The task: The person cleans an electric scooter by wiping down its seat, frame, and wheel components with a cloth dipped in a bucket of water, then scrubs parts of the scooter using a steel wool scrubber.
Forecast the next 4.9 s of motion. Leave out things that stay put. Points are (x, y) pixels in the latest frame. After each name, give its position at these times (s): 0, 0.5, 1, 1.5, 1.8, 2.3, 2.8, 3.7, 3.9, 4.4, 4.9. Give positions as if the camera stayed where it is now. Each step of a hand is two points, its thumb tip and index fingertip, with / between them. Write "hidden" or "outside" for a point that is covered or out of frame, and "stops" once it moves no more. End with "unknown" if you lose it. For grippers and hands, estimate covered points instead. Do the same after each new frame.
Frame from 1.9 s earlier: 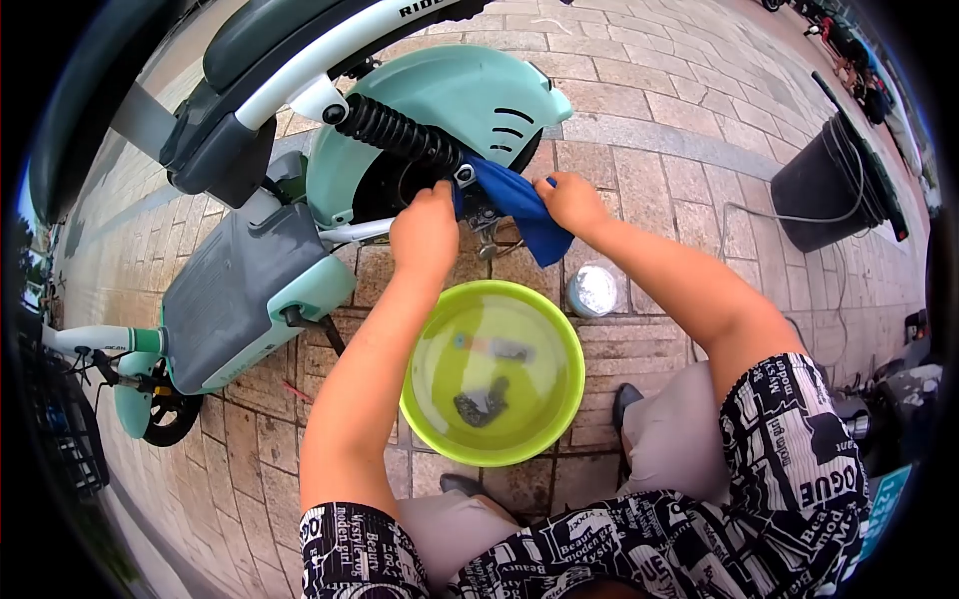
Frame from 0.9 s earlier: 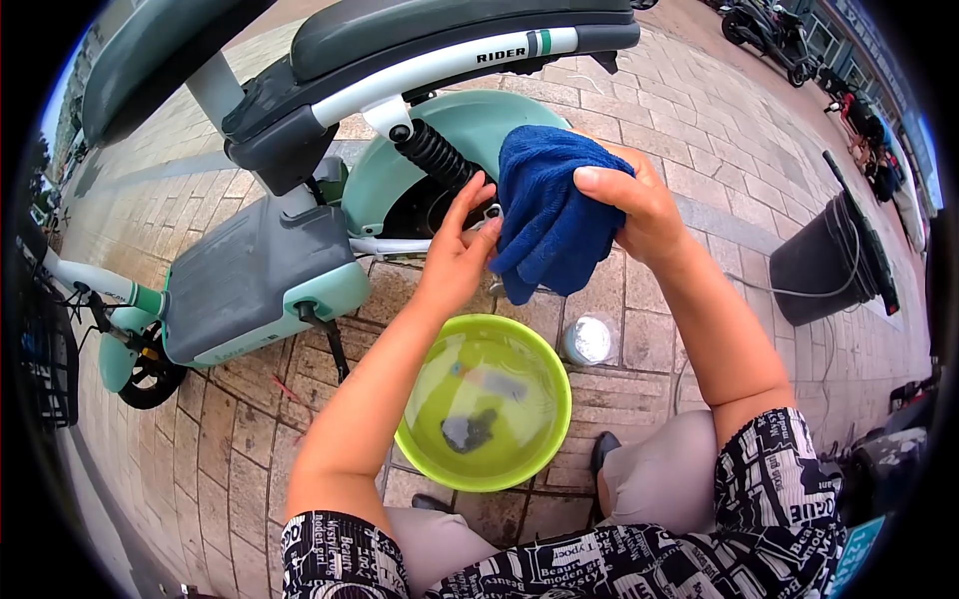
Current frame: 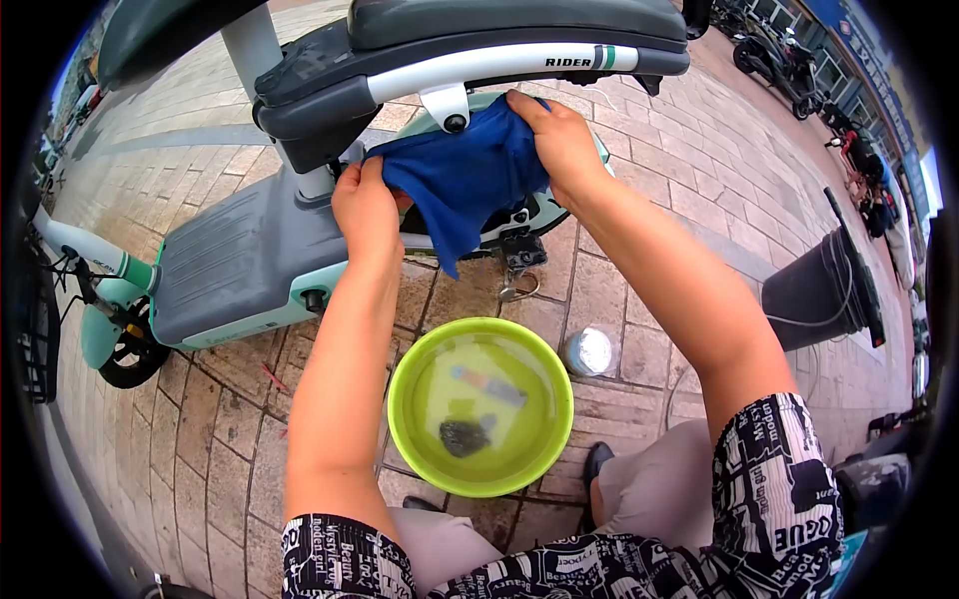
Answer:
blue cloth: (462, 172) (509, 169) (513, 162) (514, 173) (489, 203) (509, 203) (551, 197) (495, 324) (456, 375) (426, 382) (414, 372)
lime green plastic basin: (479, 406) (479, 406) (479, 406) (479, 406) (479, 406) (479, 406) (479, 406) (479, 406) (479, 406) (479, 405) (457, 388)
left hand: (373, 153)/(390, 158) (435, 150)/(442, 156) (442, 158)/(449, 161) (455, 165)/(458, 174) (415, 201)/(419, 204) (429, 198)/(433, 198) (478, 198)/(477, 202) (447, 304)/(443, 313) (403, 376)/(387, 351) (399, 428)/(397, 423) (378, 376)/(372, 377)
right hand: (512, 93)/(500, 109) (545, 103)/(555, 111) (547, 90)/(559, 88) (552, 104)/(565, 109) (527, 167)/(541, 166) (557, 165)/(569, 170) (600, 149)/(605, 162) (548, 323)/(556, 305) (498, 385)/(497, 362) (450, 424)/(431, 382) (410, 359)/(424, 358)

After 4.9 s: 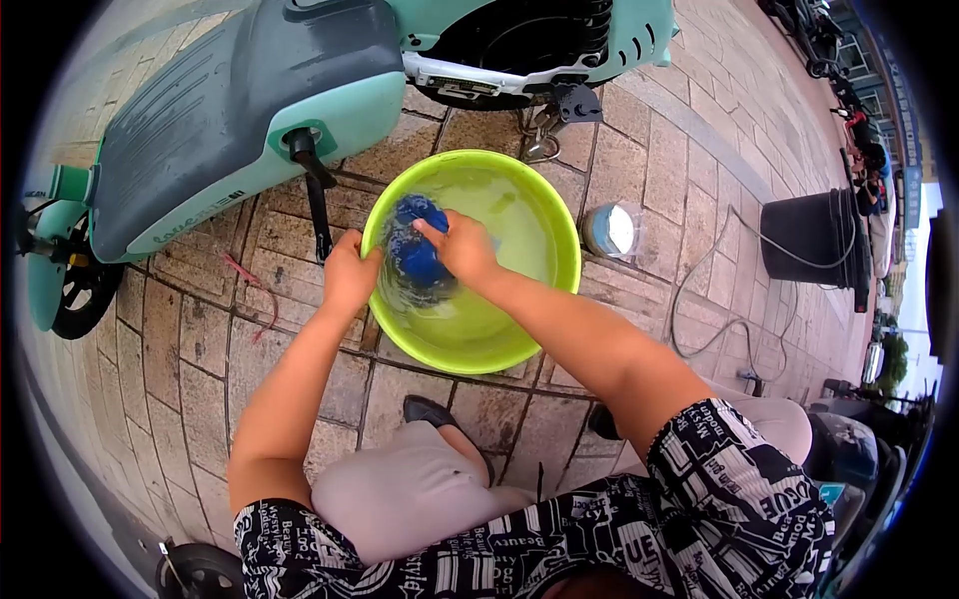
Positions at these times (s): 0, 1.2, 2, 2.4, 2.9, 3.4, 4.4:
blue cloth: (417, 243) (431, 243) (447, 229) (450, 215) (469, 213) stops
steel wool scrubber: (468, 317) (468, 317) (468, 317) (426, 280) (453, 264) (454, 249) (602, 234)
left hand: (376, 250)/(367, 252) (399, 241)/(430, 241) (418, 197)/(429, 200) (430, 212)/(412, 195) (434, 231)/(467, 229) (357, 113)/(348, 78) outside
right hand: (418, 226)/(433, 225) (373, 270)/(386, 273) (474, 288)/(474, 268) (446, 297)/(429, 271) (465, 245)/(451, 211) (485, 264)/(457, 238) (638, 247)/(630, 230)

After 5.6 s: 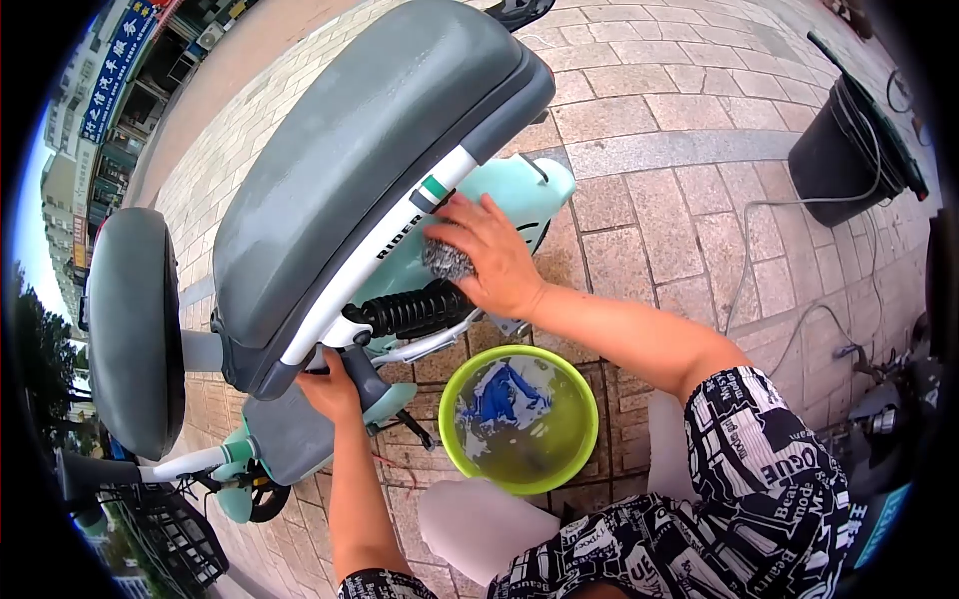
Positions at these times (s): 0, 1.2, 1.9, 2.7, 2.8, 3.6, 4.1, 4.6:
steel wool scrubber: (447, 259) (518, 157) (443, 236) hidden hidden (508, 190) (557, 188) (561, 186)
right hand: (455, 270)/(433, 231) (508, 173)/(519, 157) (435, 244)/(441, 216) (364, 283)/(362, 243) (390, 238)/(385, 212) (499, 214)/(505, 170) (547, 202)/(559, 167) (553, 198)/(565, 170)

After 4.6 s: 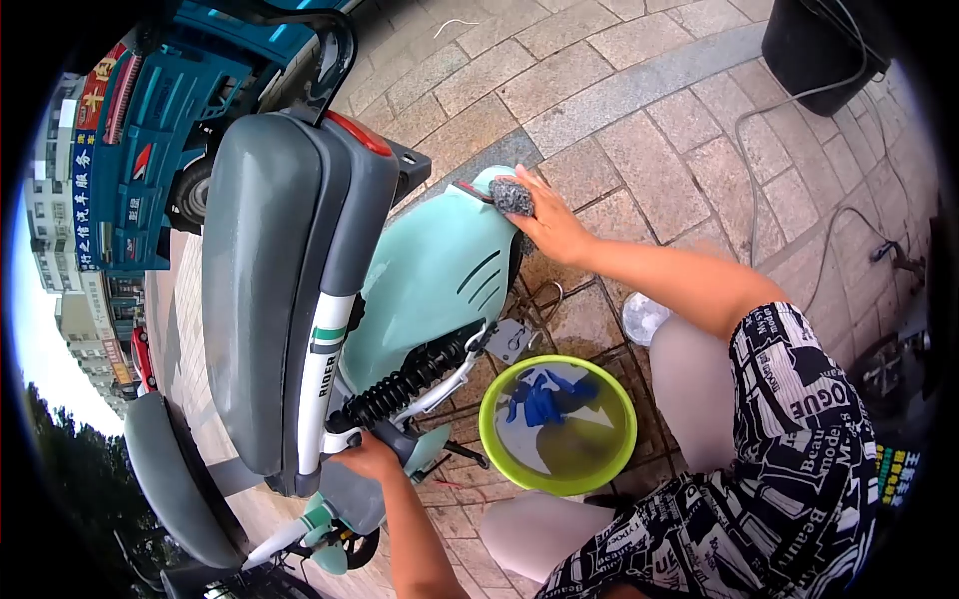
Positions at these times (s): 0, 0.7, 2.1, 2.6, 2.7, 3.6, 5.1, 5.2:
steel wool scrubber: (511, 196) (456, 166) (450, 316) (408, 343) (426, 323) (407, 303) (446, 190) (434, 266)
right hand: (506, 214)/(512, 174) (457, 176)/(474, 173) (467, 292)/(427, 283) (433, 324)/(382, 317) (449, 294)/(402, 284) (430, 303)/(385, 273) (438, 221)/(449, 205) (429, 282)/(416, 242)

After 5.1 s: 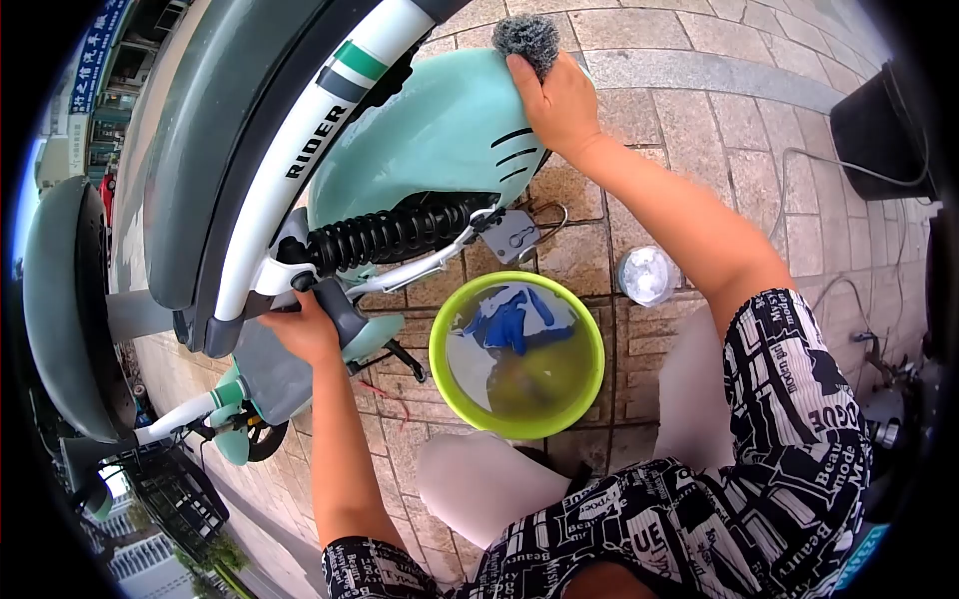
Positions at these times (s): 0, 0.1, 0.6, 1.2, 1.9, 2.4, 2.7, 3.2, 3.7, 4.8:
steel wool scrubber: (526, 40) (494, 97) (554, 142) (531, 288) (496, 217) (421, 193) (414, 190) (439, 186) (432, 251) (463, 217)
left hand: (297, 279)/(272, 296) (295, 279)/(268, 296) (297, 294)/(270, 303) (489, 330)/(497, 293) (399, 253)/(393, 237) (346, 238)/(342, 205) (377, 236)/(387, 227) (411, 207)/(418, 194) (439, 267)/(448, 263) (441, 251)/(442, 249)
right hand: (505, 65)/(517, 60) (476, 115)/(487, 61) (547, 173)/(530, 131) (538, 325)/(516, 274) (476, 222)/(470, 189) (354, 212)/(347, 183) (406, 220)/(400, 182) (453, 209)/(457, 187) (467, 255)/(477, 239) (495, 215)/(516, 208)

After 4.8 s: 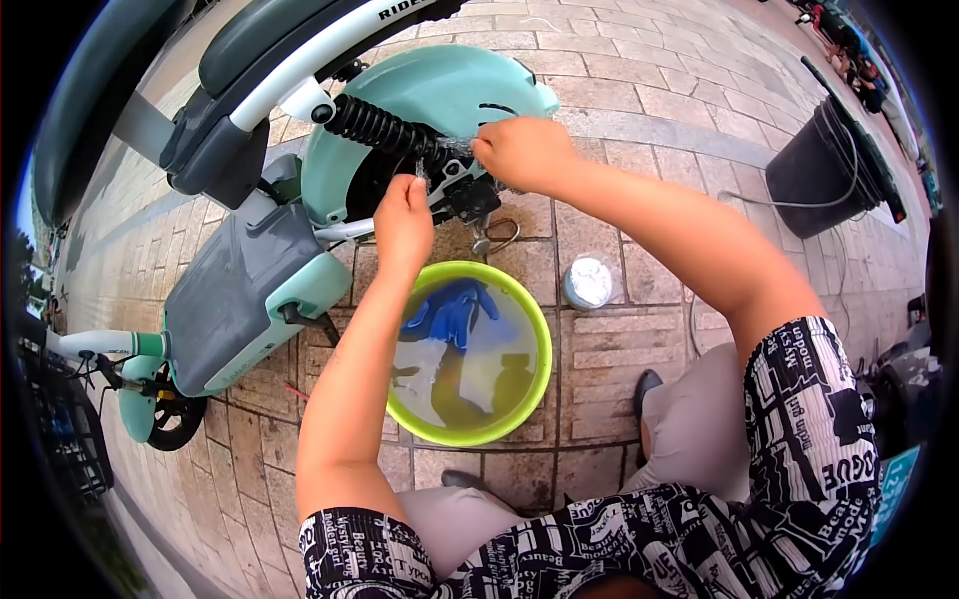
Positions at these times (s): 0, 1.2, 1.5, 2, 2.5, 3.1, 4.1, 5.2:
steel wool scrubber: (447, 150) (491, 233) (466, 170) (445, 193) (433, 202) (485, 185) (491, 247) (371, 348)
left hand: (419, 180)/(418, 187) (497, 235)/(487, 196) (432, 201)/(421, 185) (426, 203)/(420, 202) (423, 215)/(405, 211) (437, 215)/(402, 212) (431, 218)/(414, 206) (354, 321)/(388, 306)
right hand: (476, 139)/(490, 150) (514, 225)/(528, 226) (496, 160)/(504, 158) (450, 187)/(473, 171) (447, 190)/(470, 177) (482, 171)/(502, 163) (477, 246)/(478, 237) (376, 361)/(332, 318)

